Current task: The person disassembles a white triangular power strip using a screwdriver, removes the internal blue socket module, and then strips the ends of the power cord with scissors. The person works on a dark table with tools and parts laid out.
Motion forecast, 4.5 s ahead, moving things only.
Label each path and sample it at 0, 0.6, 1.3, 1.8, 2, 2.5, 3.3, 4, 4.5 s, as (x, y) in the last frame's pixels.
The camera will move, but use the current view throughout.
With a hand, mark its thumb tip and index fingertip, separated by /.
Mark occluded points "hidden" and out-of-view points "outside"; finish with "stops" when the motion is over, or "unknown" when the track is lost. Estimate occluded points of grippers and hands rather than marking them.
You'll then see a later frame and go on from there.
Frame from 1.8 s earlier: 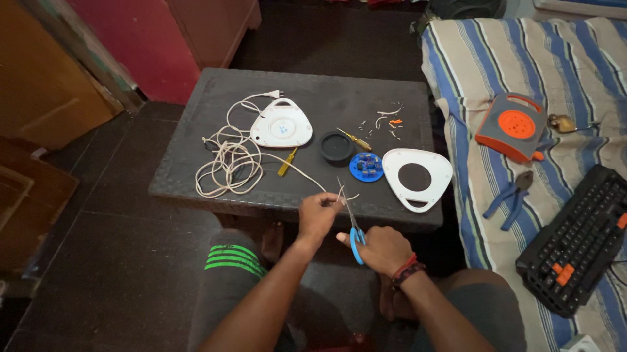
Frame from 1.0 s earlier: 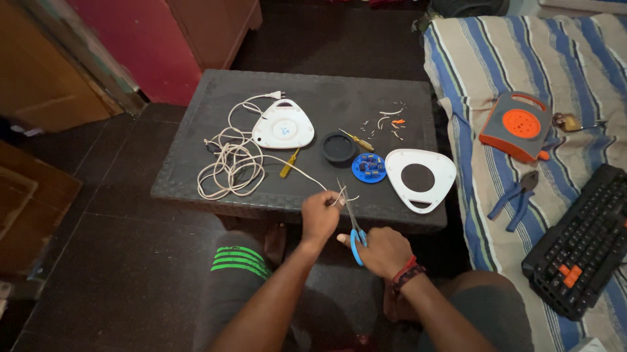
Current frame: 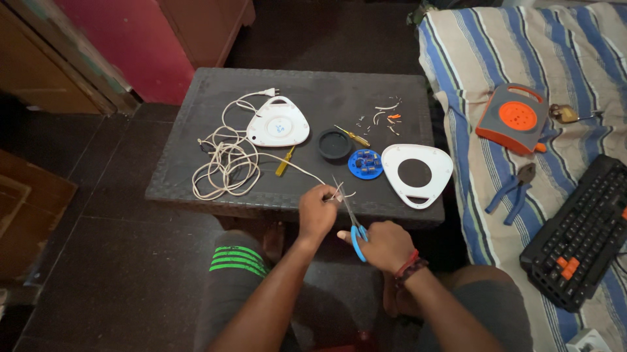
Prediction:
blue-handled scissors: (355, 222) (353, 220) (358, 221) (346, 191) (339, 180) (337, 173) stops
left hand: (338, 197)/(338, 195) (338, 198)/(339, 199) (337, 197)/(337, 195) (321, 189)/(318, 189) (321, 188)/(317, 187) (329, 186)/(326, 185) (336, 181)/(334, 182) (332, 185)/(328, 185) (338, 182)/(338, 183)
right hand: (342, 234)/(373, 253) (342, 233)/(373, 249) (350, 224)/(371, 259) (348, 213)/(369, 208) (350, 186)/(352, 172) (339, 185)/(336, 180) (348, 180)/(348, 175) (345, 186)/(340, 182) (348, 182)/(348, 183)

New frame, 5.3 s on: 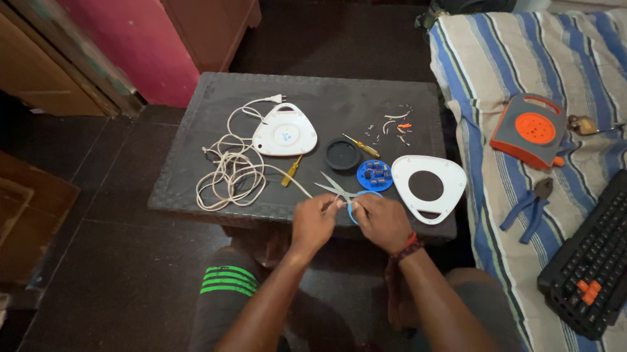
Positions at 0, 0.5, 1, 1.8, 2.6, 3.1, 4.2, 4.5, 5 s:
blue-handled scissors: (347, 195) (347, 195) (347, 195) (347, 195) (345, 193) (347, 208) (367, 179) (365, 194) (347, 229)
left hand: (340, 202)/(341, 201) (341, 205)/(339, 203) (343, 203)/(342, 200) (336, 192)/(334, 194) (336, 191)/(337, 188) (326, 195)/(326, 192) (342, 207)/(342, 204) (329, 198)/(328, 199) (315, 192)/(317, 193)
right hand: (353, 207)/(355, 206) (356, 213)/(352, 218) (357, 215)/(357, 219) (380, 203)/(371, 205) (361, 217)/(371, 201) (352, 226)/(370, 223) (359, 198)/(372, 188) (353, 206)/(360, 220) (346, 243)/(377, 262)

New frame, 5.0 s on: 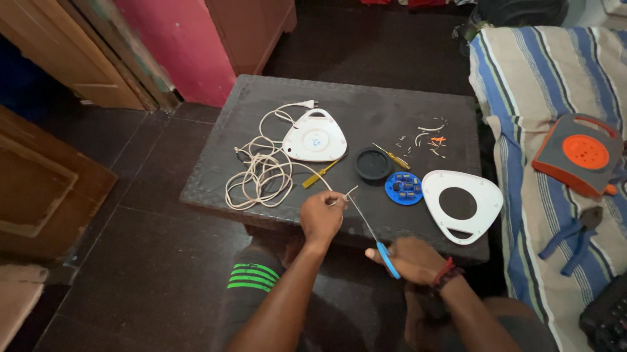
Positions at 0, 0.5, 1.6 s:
blue-handled scissors: (377, 241) (369, 228) (368, 229)
right hand: (369, 252)/(400, 276) (359, 240)/(386, 258) (355, 243)/(386, 250)

